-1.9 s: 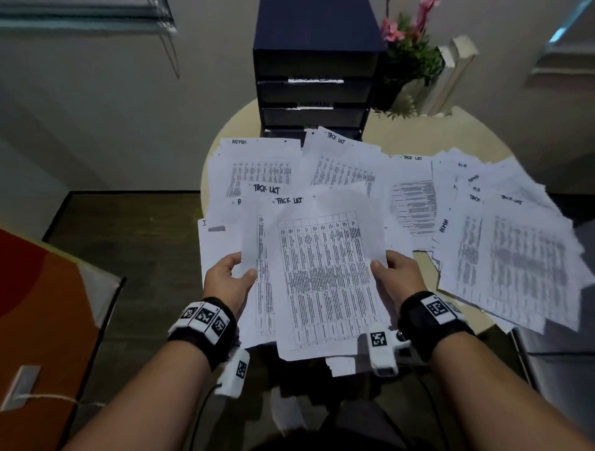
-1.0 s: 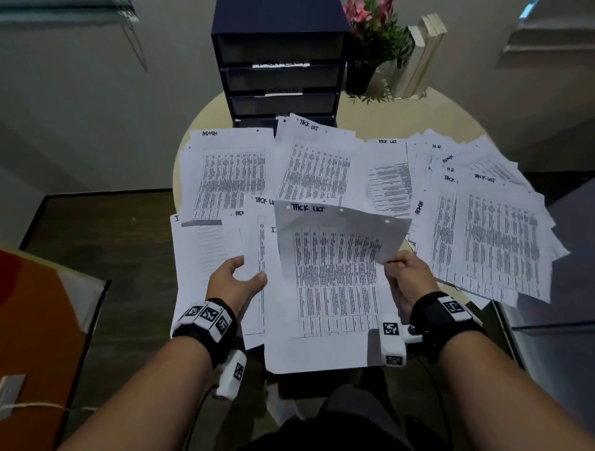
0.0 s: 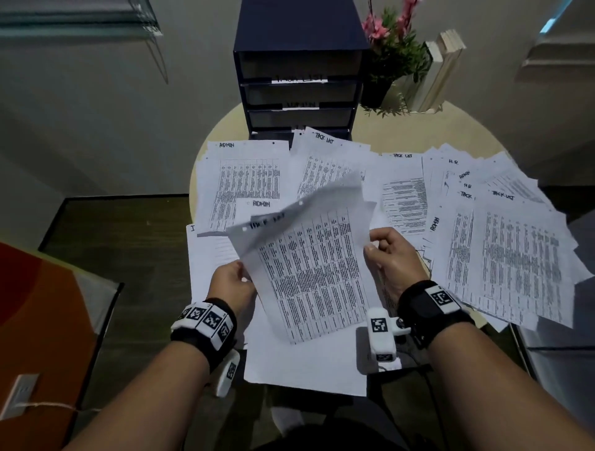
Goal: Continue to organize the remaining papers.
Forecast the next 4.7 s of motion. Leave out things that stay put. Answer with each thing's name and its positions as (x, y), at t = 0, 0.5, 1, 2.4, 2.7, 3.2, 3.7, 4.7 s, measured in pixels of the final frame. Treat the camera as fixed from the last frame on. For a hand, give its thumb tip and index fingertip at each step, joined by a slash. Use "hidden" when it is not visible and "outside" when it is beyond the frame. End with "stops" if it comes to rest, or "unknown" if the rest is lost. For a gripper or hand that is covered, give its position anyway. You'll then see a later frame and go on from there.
task list sheet: (310, 265) (309, 265) (316, 242) (294, 268) (293, 255) (328, 190) stops
blank sheet marked I.T.: (302, 358) (302, 363) (304, 350) hidden (238, 255) (244, 258) (223, 251) (277, 335)
admin sheet: hidden hidden hidden hidden hidden (220, 198) (170, 191) (218, 254)
left hand: (267, 281)/(263, 277) (278, 282)/(275, 266) (281, 296)/(276, 276) (246, 247)/(255, 254) (233, 234)/(242, 253) (207, 259)/(212, 247) (182, 254)/(173, 246) (169, 283)/(175, 289)
right hand: (365, 249)/(368, 240) (361, 238)/(358, 236) (367, 216)/(379, 199) (329, 229)/(330, 219) (338, 244)/(334, 240) (359, 205)/(374, 184) (292, 216)/(292, 216) (339, 281)/(337, 277)

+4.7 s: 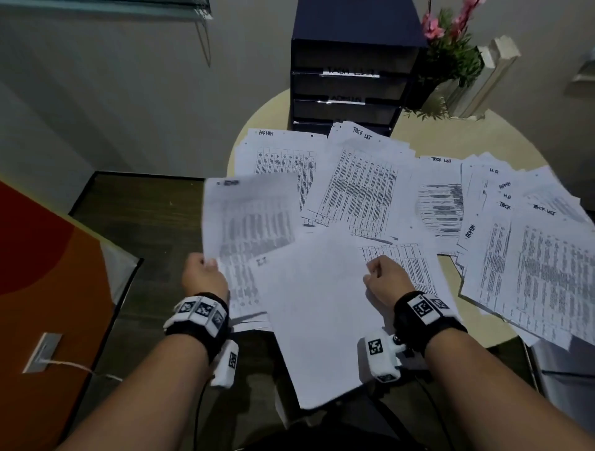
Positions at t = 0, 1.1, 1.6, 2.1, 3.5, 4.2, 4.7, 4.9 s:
blank sheet marked I.T.: (325, 316) (270, 287) (284, 276) stops
admin sheet: (251, 237) (233, 204) (280, 183) (276, 193) stops
task list sheet: (553, 274) (553, 274) (553, 274) (553, 274) (509, 261) (494, 266) (510, 274) (509, 272)
task list sheet: (495, 260) (495, 260) (495, 260) (495, 260) (495, 260) (485, 246) (471, 250) (476, 212)
left hand: (208, 258)/(212, 265) (185, 226)/(175, 211) (236, 189)/(233, 168) (349, 199)/(343, 181) (453, 237)/(448, 218) (455, 224)/(450, 225) (434, 223)/(433, 226) (440, 225)/(450, 225)
right hand: (370, 276)/(369, 272) (323, 250)/(313, 239) (362, 244)/(355, 237) (478, 255)/(472, 251) (558, 239)/(568, 219) (539, 232)/(535, 220) (546, 229)/(536, 225) (536, 225)/(534, 218)

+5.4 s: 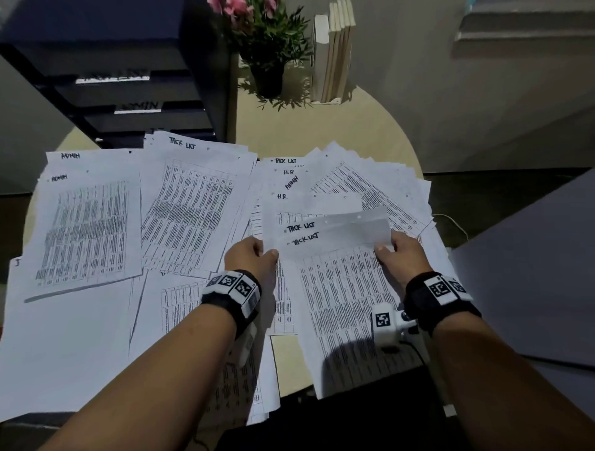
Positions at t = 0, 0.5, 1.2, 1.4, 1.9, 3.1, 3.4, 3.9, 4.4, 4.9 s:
task list sheet: (349, 307) (337, 292) (309, 294) (315, 295) (334, 282) (320, 268) (297, 267) (310, 272) (290, 232) (325, 231)
task list sheet: (321, 223) (313, 206) (298, 224) (300, 226) (300, 209) (305, 182) (277, 194) (301, 191) (245, 156) (277, 140)
H.R. sheet: (284, 256) (259, 260) (289, 221) hidden hidden hidden hidden hidden hidden hidden
admin sheet: (358, 191) (358, 191) (346, 192) (347, 191) (335, 175) hidden hidden hidden hidden hidden
admin sheet: hidden hidden hidden hidden hidden (400, 202) (376, 239) (384, 247) (385, 183) (387, 145)
left hand: (273, 250)/(262, 256) (231, 251)/(237, 244) (261, 275)/(265, 269) (265, 277)/(268, 261) (287, 261)/(286, 246) (276, 253)/(277, 233) (259, 252)/(242, 238) (267, 256)/(268, 234) (246, 234)/(233, 224) (259, 214)/(255, 214)
right hand: (379, 245)/(375, 236) (371, 228)/(366, 219) (380, 215)/(397, 190) (380, 219)/(394, 196) (373, 218)/(376, 213) (376, 227)/(372, 220) (402, 231)/(393, 224) (377, 242)/(387, 211) (428, 187)/(422, 183) (402, 193)/(396, 185)

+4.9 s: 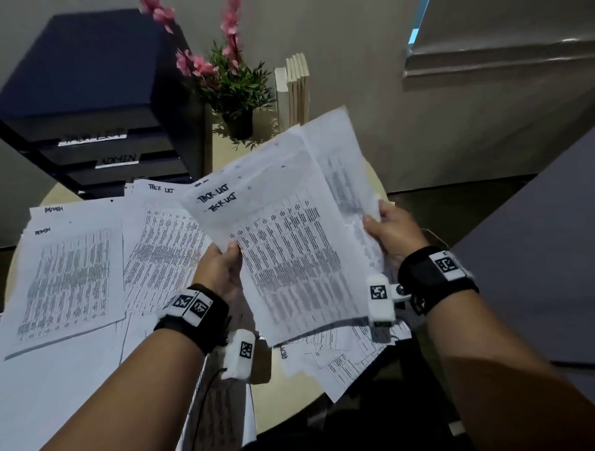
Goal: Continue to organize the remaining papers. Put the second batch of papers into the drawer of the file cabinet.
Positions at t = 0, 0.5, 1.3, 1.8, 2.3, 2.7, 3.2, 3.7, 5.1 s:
task list sheet: (288, 260) (298, 293) (291, 291) (204, 301) (138, 345) (156, 300) (123, 261) stops
task list sheet: (242, 182) (294, 211) (271, 209) (141, 300) (141, 256) hidden hidden hidden hidden
H.R. sheet: hidden hidden hidden hidden (70, 325) (72, 346) outside (79, 368) (199, 409)
admin sheet: hidden hidden hidden hidden hidden (39, 278) outside (9, 325) (55, 345)
admin sheet: (342, 177) (234, 224) (199, 243) (61, 276) hidden hidden hidden hidden hidden
left hand: (235, 248)/(230, 249) (251, 258)/(227, 252) (233, 269)/(229, 268) (119, 299)/(122, 310) (23, 333)/(27, 339) outside outside outside outside
right hand: (362, 217)/(356, 211) (335, 251)/(336, 243) (318, 245)/(325, 242) (248, 261)/(246, 253) (188, 297)/(182, 285) (196, 260)/(199, 259) (156, 320)/(141, 296) (78, 337)/(96, 342) (28, 367)/(60, 343)

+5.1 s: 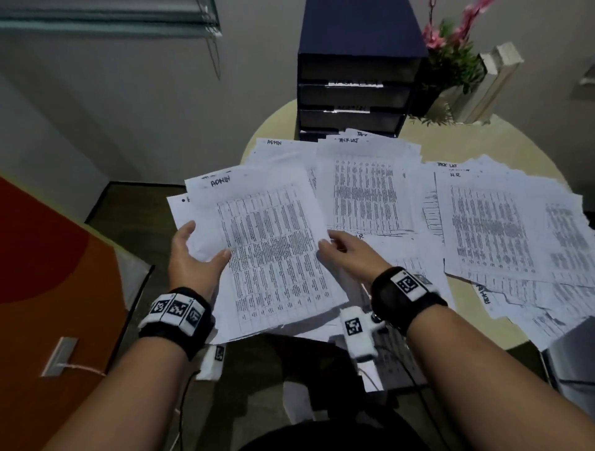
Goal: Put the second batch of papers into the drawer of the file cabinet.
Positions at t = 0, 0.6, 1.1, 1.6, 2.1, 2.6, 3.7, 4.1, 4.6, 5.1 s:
admin sheet: (270, 249) (292, 269) (299, 267) (288, 215) (292, 197) (269, 195) stops
task list sheet: (200, 200) (224, 267) (227, 274) (207, 244) (188, 253) (321, 193) (360, 195) stops
H.R. sheet: (488, 228) (488, 228) (488, 228) (488, 228) (488, 228) (488, 228) (488, 228) (486, 226) (523, 240) (530, 241)
admin and task list sheets: hidden hidden hidden hidden hidden hidden (473, 288) (473, 288) (512, 307) (454, 257)
left hand: (229, 251)/(195, 219) (235, 277)/(204, 244) (219, 274)/(220, 261) (169, 251)/(171, 255) (152, 250)/(153, 254) (282, 219)/(279, 190) (433, 221)/(421, 201) (476, 229)/(453, 212) (506, 252)/(485, 222) (459, 241)/(446, 236)
right hand: (321, 244)/(323, 237) (332, 257)/(329, 253) (327, 245)/(331, 247) (320, 204)/(322, 202) (303, 183)/(313, 164) (365, 198)/(376, 176) (524, 232)/(524, 229) (523, 230)/(537, 225) (555, 237)/(566, 230) (585, 242)/(580, 250)

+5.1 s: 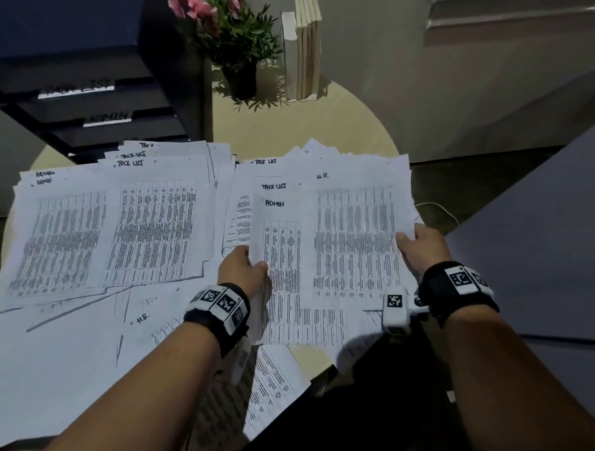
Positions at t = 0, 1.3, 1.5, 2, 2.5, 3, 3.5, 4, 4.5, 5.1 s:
H.R. sheet: (355, 237) (237, 244) (237, 250) (294, 253) (242, 258) (250, 240) (304, 249) (346, 227) (339, 235) (340, 241)
admin and task list sheets: (282, 270) (273, 306) (283, 305) (272, 316) (259, 326) (270, 315) (305, 327) (333, 310) (324, 309) (341, 322)
admin sheet: hidden (379, 204) (379, 216) (312, 189) (365, 227) (355, 239) (371, 223) hidden hidden hidden
task list sheet with sideways text: (238, 219) (238, 219) (238, 219) (238, 219) (238, 219) (238, 219) (238, 219) (245, 206) (258, 206) (261, 216)
left hand: (264, 261)/(256, 255) (198, 261)/(189, 264) (198, 266)/(193, 270) (244, 225)/(247, 217) (197, 264)/(179, 247) (205, 248)/(205, 251) (261, 251)/(255, 259) (267, 246)/(264, 231) (266, 249)/(261, 243) (262, 220)/(254, 200)
right hand: (399, 232)/(398, 240) (362, 223)/(361, 217) (340, 225)/(349, 218) (349, 173)/(344, 172) (326, 212)/(342, 200) (381, 236)/(406, 226) (384, 225)/(384, 230) (385, 226)/(384, 213) (381, 225)/(386, 223) (382, 228)/(384, 221)

